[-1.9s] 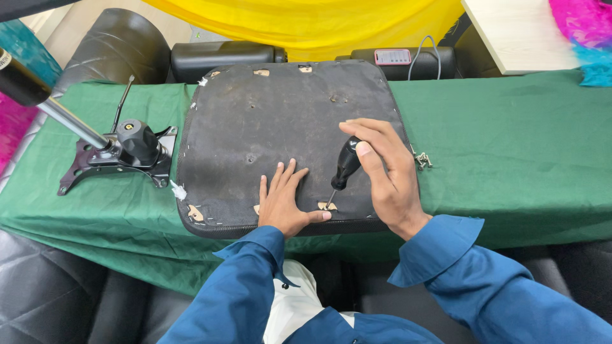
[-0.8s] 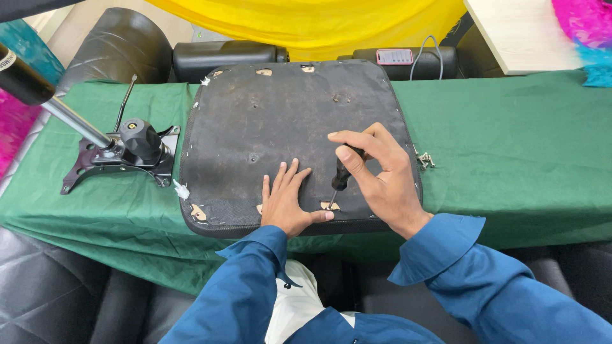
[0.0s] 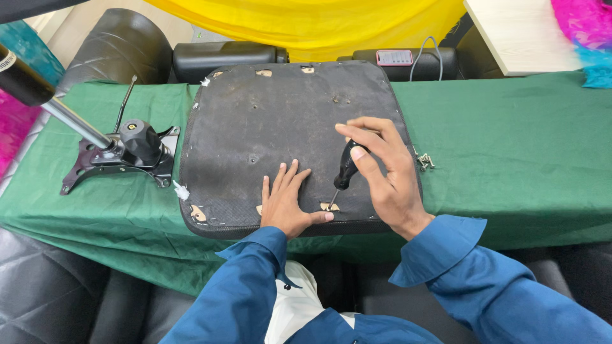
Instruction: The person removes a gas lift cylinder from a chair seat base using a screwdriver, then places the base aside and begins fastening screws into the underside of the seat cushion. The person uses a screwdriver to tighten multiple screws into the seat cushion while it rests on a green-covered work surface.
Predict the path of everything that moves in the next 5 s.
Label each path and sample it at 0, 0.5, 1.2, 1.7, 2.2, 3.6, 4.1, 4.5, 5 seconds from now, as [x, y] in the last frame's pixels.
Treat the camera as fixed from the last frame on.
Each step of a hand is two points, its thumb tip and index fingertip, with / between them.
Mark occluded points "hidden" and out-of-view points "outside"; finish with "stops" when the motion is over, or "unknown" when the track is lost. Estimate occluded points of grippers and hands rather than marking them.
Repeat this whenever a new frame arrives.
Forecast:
right hand: [356, 153]/[342, 130] [339, 156]/[337, 137] [339, 159]/[339, 132] [347, 158]/[339, 131] [354, 158]/[341, 127] [348, 152]/[336, 125] [355, 153]/[338, 126] [344, 154]/[337, 131] [339, 159]/[336, 136]

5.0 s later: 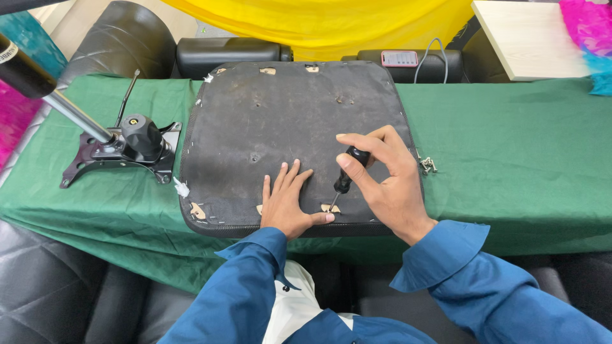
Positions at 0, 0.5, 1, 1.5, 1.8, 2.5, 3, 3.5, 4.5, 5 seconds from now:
right hand: [343, 160]/[341, 137] [344, 159]/[339, 136] [348, 158]/[339, 131] [356, 163]/[342, 133] [344, 165]/[341, 140] [350, 162]/[342, 141] [347, 162]/[341, 144] [352, 163]/[341, 135] stops

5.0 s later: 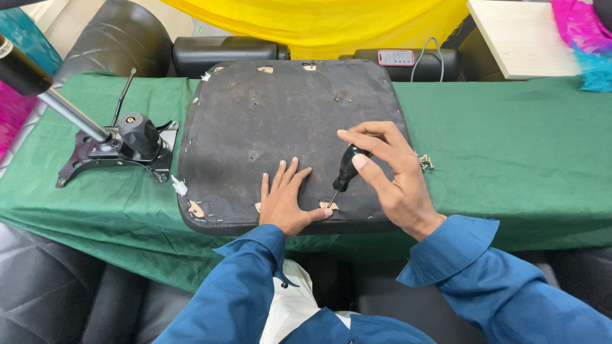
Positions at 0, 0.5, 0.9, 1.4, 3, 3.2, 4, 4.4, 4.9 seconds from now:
black-handled screwdriver: [344, 176] [347, 177] [350, 174] [352, 178] [348, 176] [344, 178] [368, 156] [387, 152] [448, 139]
right hand: [357, 163]/[343, 136] [345, 164]/[339, 140] [354, 163]/[341, 135] [343, 162]/[339, 142] [357, 160]/[341, 129] [344, 163]/[338, 140] [361, 147]/[364, 134] [388, 125]/[394, 131] [467, 154]/[457, 160]

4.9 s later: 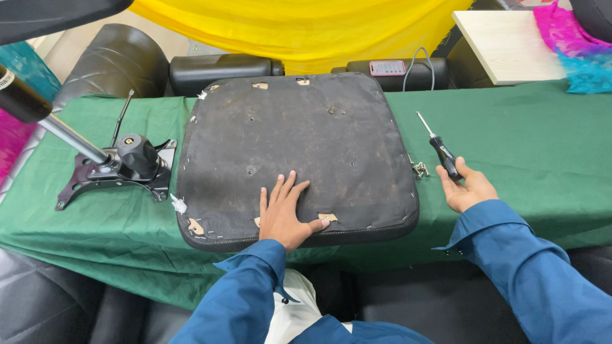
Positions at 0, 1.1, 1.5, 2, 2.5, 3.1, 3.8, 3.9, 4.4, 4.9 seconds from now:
black-handled screwdriver: [439, 147] [427, 168] [427, 168] [427, 168] [427, 168] [427, 168] [427, 168] [427, 168] [432, 167] [436, 167]
small metal screw: hidden hidden hidden [418, 140] [358, 150] [263, 211] [255, 222] [255, 222] [256, 217] [256, 216]
left hand: [328, 224]/[307, 183] [329, 225]/[307, 183] [328, 226]/[307, 183] [327, 226]/[306, 184] [311, 227]/[289, 187] [265, 229]/[254, 205] [263, 222]/[256, 218] [263, 221]/[256, 219] [261, 220]/[256, 227] [261, 219]/[256, 227]
right hand: [462, 159]/[453, 165] [414, 160]/[414, 151] [417, 161]/[413, 153] [421, 146]/[421, 140] [365, 158]/[361, 151] [267, 206]/[266, 204] [254, 217]/[258, 214] [252, 216]/[259, 213] [396, 144]/[404, 138] [434, 186]/[447, 174]

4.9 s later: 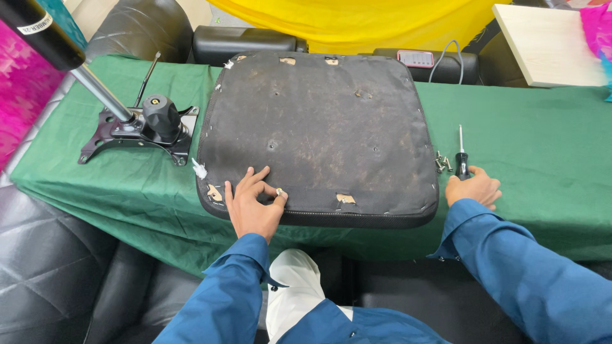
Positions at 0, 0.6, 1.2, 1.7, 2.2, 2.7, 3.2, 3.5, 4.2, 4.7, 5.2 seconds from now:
black-handled screwdriver: [462, 161] [452, 100] [347, 141] [345, 141] [323, 140] [299, 129] [278, 159] [281, 160] [275, 158] [282, 160] [281, 164]
right hand: [454, 181]/[469, 170] [486, 111]/[481, 106] [351, 108]/[358, 88] [343, 125]/[353, 79] [323, 124]/[337, 69] [308, 110]/[320, 57] [284, 147]/[283, 99] [281, 149]/[281, 100] [268, 149]/[259, 112] [271, 143]/[263, 111] [273, 139]/[262, 116]

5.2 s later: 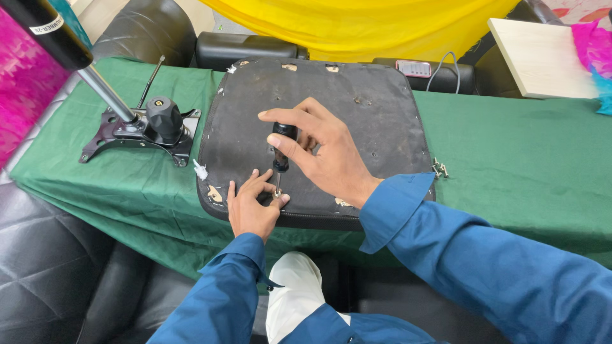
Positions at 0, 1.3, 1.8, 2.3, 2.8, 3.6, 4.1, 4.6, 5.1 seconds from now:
right hand: [274, 141]/[264, 118] [268, 138]/[258, 109] [269, 142]/[258, 117] [268, 141]/[256, 114] [272, 141]/[258, 113] [268, 142]/[255, 118] [265, 144]/[257, 127] [273, 139]/[260, 118] [286, 136]/[270, 101]

